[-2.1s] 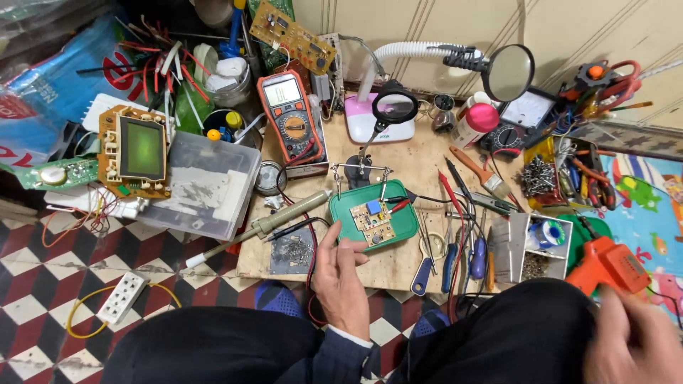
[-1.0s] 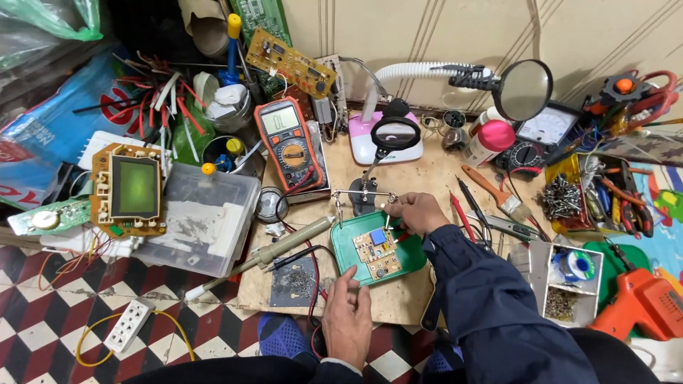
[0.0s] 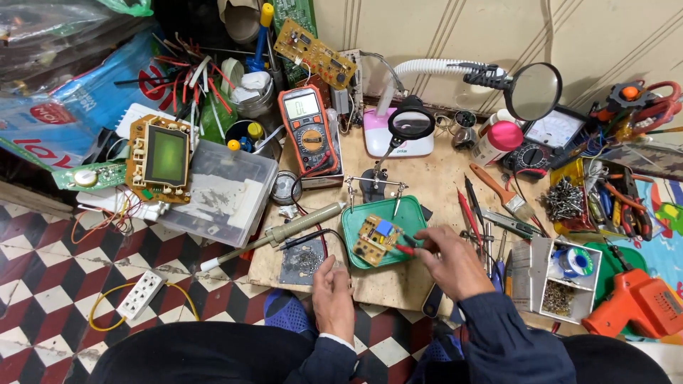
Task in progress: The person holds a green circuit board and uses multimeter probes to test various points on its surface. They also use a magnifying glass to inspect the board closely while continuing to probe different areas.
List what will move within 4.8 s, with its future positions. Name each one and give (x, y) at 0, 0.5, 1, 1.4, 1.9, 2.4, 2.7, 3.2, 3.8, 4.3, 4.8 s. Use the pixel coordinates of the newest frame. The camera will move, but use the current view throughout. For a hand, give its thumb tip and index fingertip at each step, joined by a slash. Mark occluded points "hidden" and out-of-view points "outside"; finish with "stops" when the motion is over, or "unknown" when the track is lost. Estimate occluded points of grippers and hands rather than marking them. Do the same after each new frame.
small green and tan circuit board: (377, 240) (375, 242) (447, 178) (435, 137) (426, 133) (430, 139) (428, 146) (425, 148) (424, 149) (421, 151) (419, 153)
red and black alligator clip leads: (409, 245) (406, 259) (474, 222) (470, 177) (457, 166) (459, 170) (458, 174) (456, 175) (455, 176) (453, 178) (451, 180)
left hand: (341, 273)/(333, 258) (352, 275)/(352, 267) (362, 234)/(351, 206) (418, 157)/(403, 124) (403, 144)/(396, 134) (410, 151)/(402, 139) (409, 155)/(400, 143) (411, 159)/(402, 136) (409, 161)/(403, 135) (410, 159)/(401, 138) (408, 163)/(399, 143)
right hand: (418, 252)/(416, 239) (403, 271)/(413, 245) (487, 227)/(482, 220) (480, 173)/(468, 172) (467, 164)/(457, 170) (467, 165)/(460, 166) (466, 168)/(458, 171) (463, 169)/(454, 170) (463, 170)/(453, 171) stops

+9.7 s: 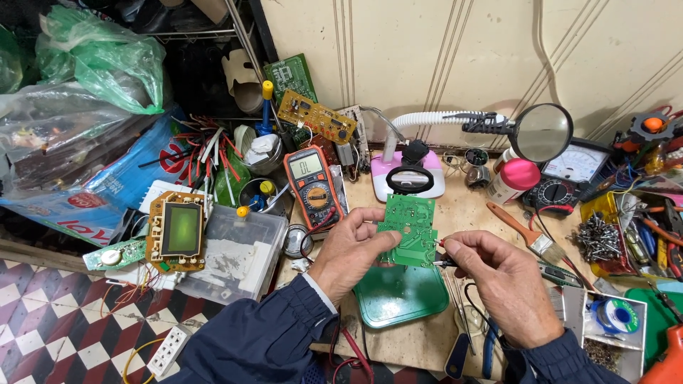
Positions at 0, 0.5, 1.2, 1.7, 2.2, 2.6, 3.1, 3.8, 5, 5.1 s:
right hand: (448, 245)/(441, 246) (447, 248)/(439, 248) (444, 250)/(437, 249) (444, 249)/(437, 250) (445, 249)/(436, 250) (444, 249)/(437, 249) (443, 248)/(435, 251) (439, 252)/(431, 252) (470, 337)/(478, 335) (468, 337)/(475, 339)

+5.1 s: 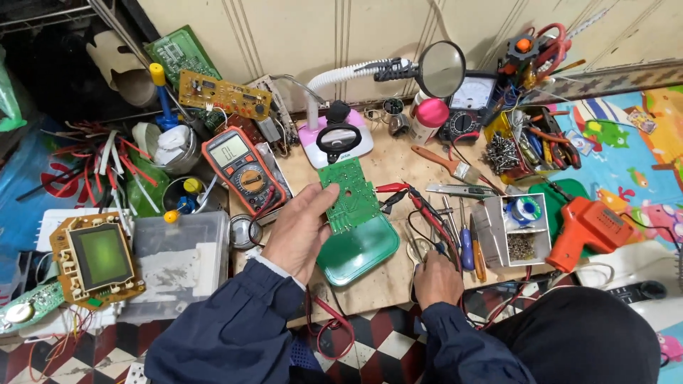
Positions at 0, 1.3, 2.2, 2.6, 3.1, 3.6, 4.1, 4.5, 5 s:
cream handheld magnifying glass with dark blue handle: (419, 259) (475, 182) (406, 168) (404, 170) (397, 172) (358, 208) stops
right hand: (423, 266)/(429, 266) (452, 200)/(449, 213) (405, 176)/(392, 180) (402, 181)/(397, 178) (401, 181)/(393, 192) (367, 218)/(356, 219) stops

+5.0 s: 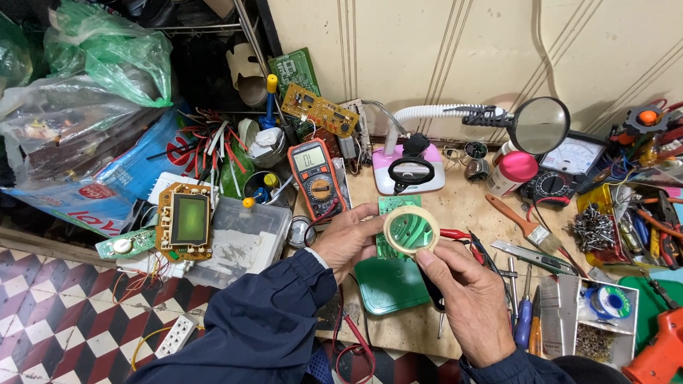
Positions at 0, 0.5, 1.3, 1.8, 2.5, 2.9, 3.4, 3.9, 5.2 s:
red and black alligator clip leads: (455, 236) (455, 236) (455, 236) (455, 236) (455, 236) (455, 236) (455, 236) hidden (442, 243)
cream handheld magnifying glass with dark blue handle: (416, 244) (413, 245) (415, 245) (416, 246) (422, 246) (423, 246) (423, 245) (443, 237) (477, 224)
right hand: (421, 257)/(411, 253) (417, 258)/(408, 250) (418, 259)/(408, 249) (419, 258)/(410, 249) (423, 259)/(417, 247) (424, 258)/(418, 251) (425, 258)/(419, 252) (446, 247)/(435, 243) (458, 238)/(465, 247)

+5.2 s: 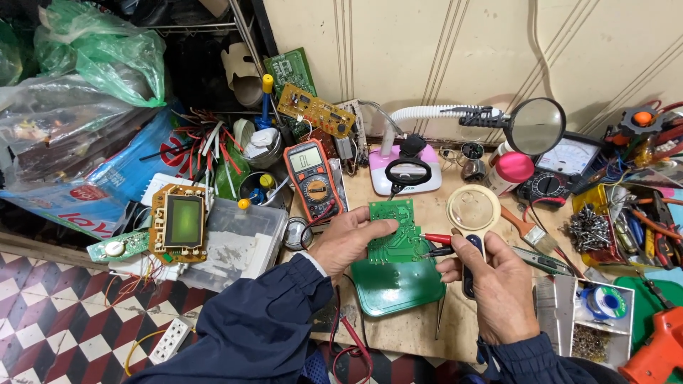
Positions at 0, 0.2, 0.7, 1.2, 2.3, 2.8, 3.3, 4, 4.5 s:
small green and tan circuit board: (395, 231) (390, 235) (389, 239) (391, 241) (392, 261) stops
red and black alligator clip leads: (439, 244) (435, 247) (434, 248) (435, 250) (434, 258) stops
cream handheld magnifying glass with dark blue handle: (473, 225) (469, 226) (469, 226) (469, 229) (463, 231) stops
left hand: (395, 223)/(396, 218) (401, 227)/(391, 223) (397, 228)/(395, 222) (394, 225)/(395, 222) (398, 245)/(393, 240) stops
right hand: (455, 239)/(461, 247) (451, 241)/(457, 248) (450, 241)/(451, 246) (451, 240)/(455, 246) (447, 247)/(452, 249) (445, 247)/(450, 254) (444, 248)/(453, 258) (444, 249)/(450, 255) (444, 249)/(447, 252)

